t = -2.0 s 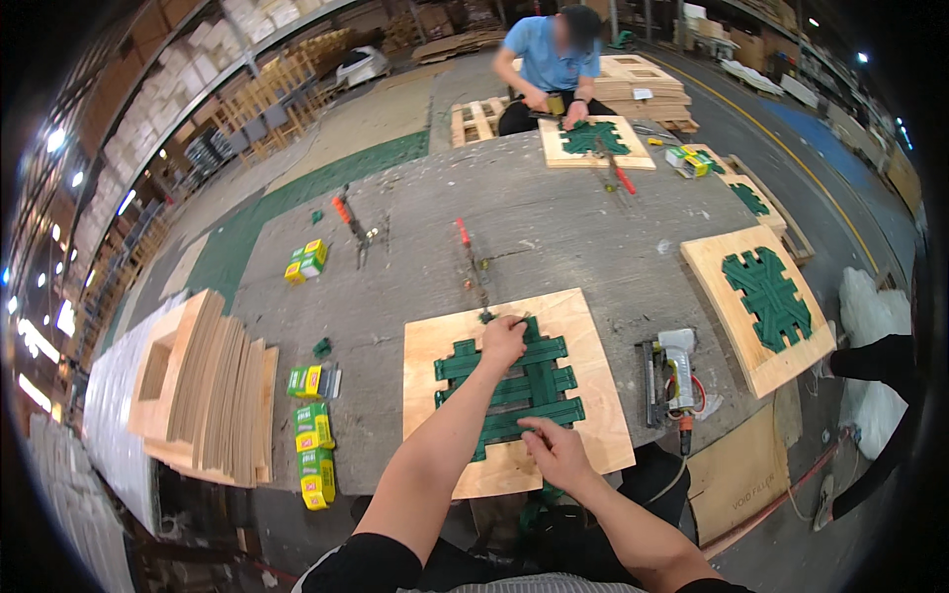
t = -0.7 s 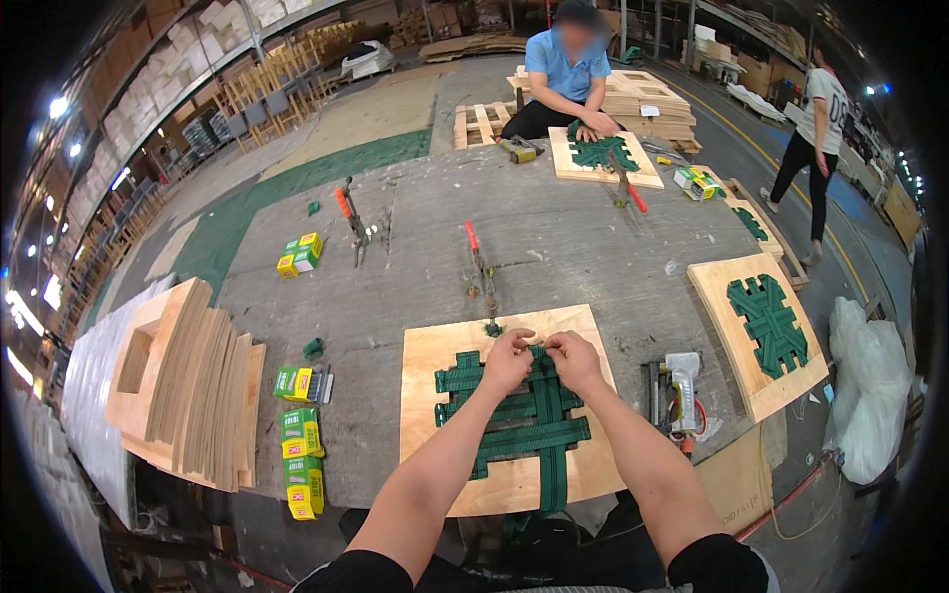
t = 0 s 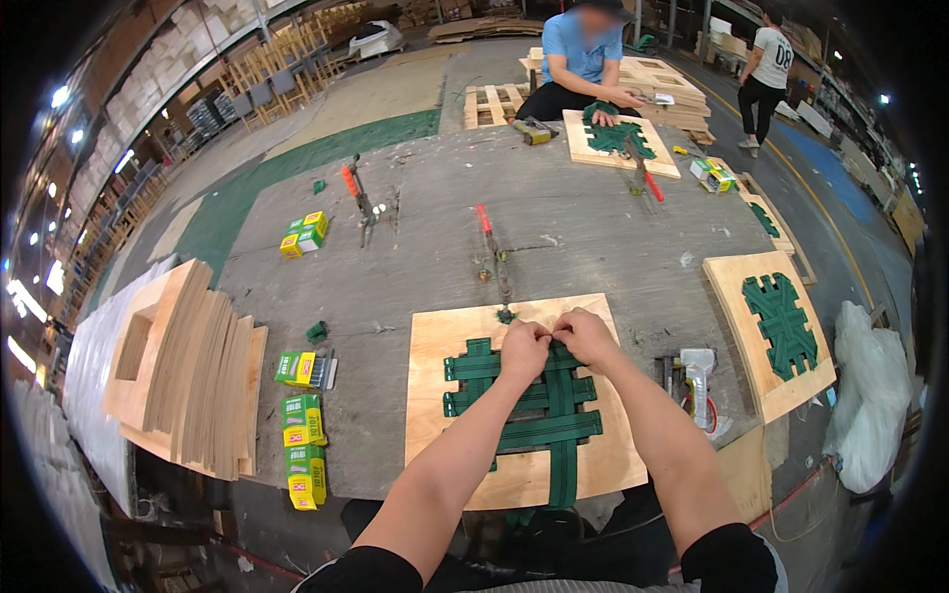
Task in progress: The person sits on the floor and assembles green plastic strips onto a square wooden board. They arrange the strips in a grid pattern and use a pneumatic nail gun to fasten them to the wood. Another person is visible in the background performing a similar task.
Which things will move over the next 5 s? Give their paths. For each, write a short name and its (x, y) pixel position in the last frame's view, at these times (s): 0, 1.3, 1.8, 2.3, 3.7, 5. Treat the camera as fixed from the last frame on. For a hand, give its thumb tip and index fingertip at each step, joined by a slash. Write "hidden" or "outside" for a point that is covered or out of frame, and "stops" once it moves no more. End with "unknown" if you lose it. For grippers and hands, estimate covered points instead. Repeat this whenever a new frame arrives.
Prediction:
long green webbing strap: (564, 427) (565, 434) (563, 434) (565, 431) (581, 438) (589, 442)
pneumatic nail gun: (692, 382) (692, 382) (692, 382) (687, 386) (583, 351) (574, 358)
left hand: (548, 335)/(543, 329) (545, 363)/(548, 340) (546, 361)/(547, 339) (545, 360)/(546, 338) (552, 361)/(550, 338) (553, 364)/(552, 349)
right hand: (557, 335)/(558, 330) (554, 335)/(558, 330) (592, 316)/(591, 316) (683, 391)/(699, 395) (562, 334)/(569, 337) (553, 346)/(562, 343)

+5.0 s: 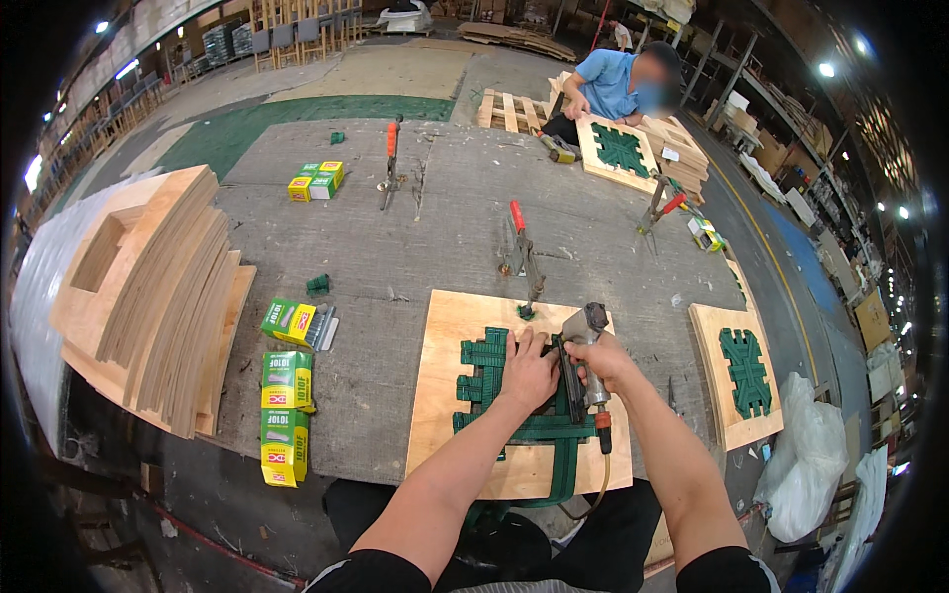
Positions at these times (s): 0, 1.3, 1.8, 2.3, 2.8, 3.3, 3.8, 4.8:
long green webbing strap: (566, 445) (543, 441) (556, 461) (556, 478) (555, 459) (559, 475) (560, 486) (561, 495)
pneumatic nail gun: (586, 360) (640, 380) stops
left hand: (557, 364)/(557, 349) (521, 532)/(507, 505) (558, 497)/(557, 501) (557, 538)/(552, 541) (541, 485)/(581, 444) (542, 484)/(579, 450) (540, 484)/(578, 459) (541, 487)/(576, 464)
right hand: (565, 346)/(570, 345) (640, 357)/(637, 367) (627, 431)/(614, 434) (562, 438)/(540, 448) (556, 462)/(549, 470) (559, 490)/(549, 503) (559, 501)/(548, 514) (559, 509)/(549, 522)

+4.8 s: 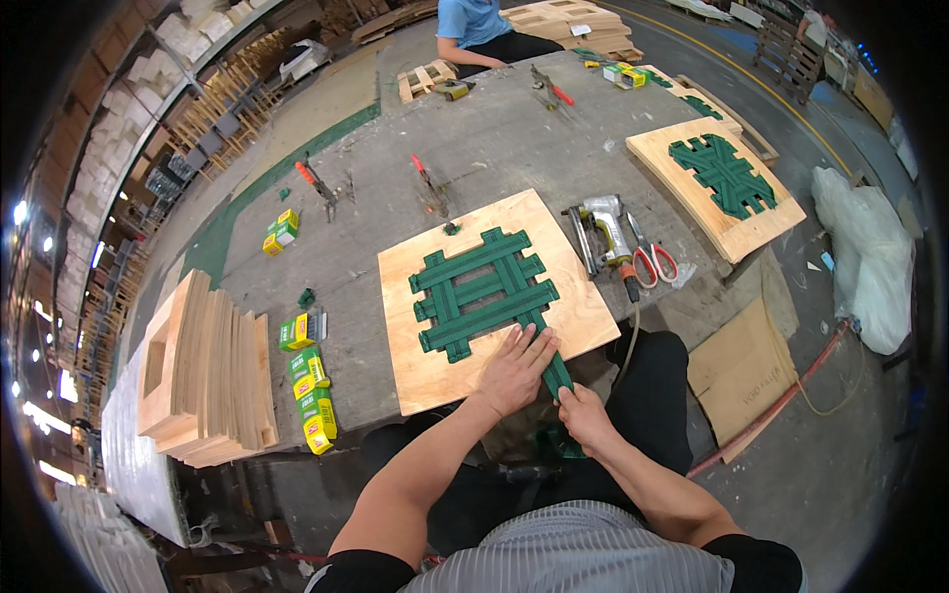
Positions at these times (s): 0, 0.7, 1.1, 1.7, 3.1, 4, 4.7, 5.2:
long green webbing strap: (556, 374) (548, 354) (543, 349) (543, 347) (556, 339) (560, 345) (555, 358) (521, 363)
pneumatic nail gun: (603, 233) (603, 233) (603, 233) (603, 233) (553, 336) (538, 356) (595, 344) (567, 340)
left hand: (536, 373)/(555, 337) (551, 419)/(558, 396) (559, 370)/(556, 379) (560, 365)/(557, 350) (575, 364)/(566, 342) (571, 374)/(565, 363) (557, 374)/(567, 376) (518, 288)/(531, 296)
right hand: (560, 388)/(556, 405) (551, 379)/(551, 391) (553, 378)/(547, 378) (589, 305)/(591, 306) (548, 337)/(555, 334) (535, 355)/(540, 349) (586, 335)/(594, 332) (552, 336)/(560, 327)

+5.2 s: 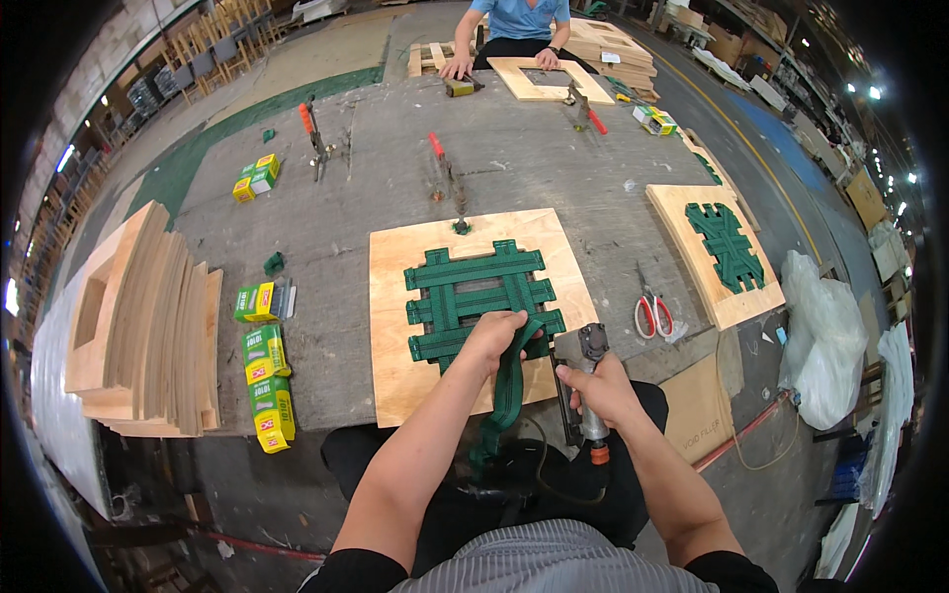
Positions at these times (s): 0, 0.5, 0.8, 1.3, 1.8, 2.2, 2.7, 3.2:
long green webbing strap: (509, 385) (511, 383) (511, 381) (514, 384) (495, 386) (530, 352) (535, 354) (505, 384)
pneumatic nail gun: (586, 382) (571, 380) (564, 382) (551, 383) (585, 335) (591, 292) (601, 291) (601, 291)
red and white scissors: (649, 307) (649, 307) (649, 307) (649, 307) (649, 307) (649, 307) (652, 310) (627, 362)
left hand: (525, 310)/(534, 321) (523, 311)/(536, 324) (522, 310)/(534, 322) (522, 311)/(535, 320) (507, 314)/(509, 325) (531, 365)/(526, 358) (537, 362)/(530, 356) (515, 312)/(521, 323)
right hand: (560, 370)/(565, 362) (552, 372)/(559, 366) (546, 371)/(554, 365) (537, 375)/(543, 366) (582, 297)/(580, 307) (579, 268)/(603, 281) (645, 328)/(658, 297) (611, 386)/(618, 353)

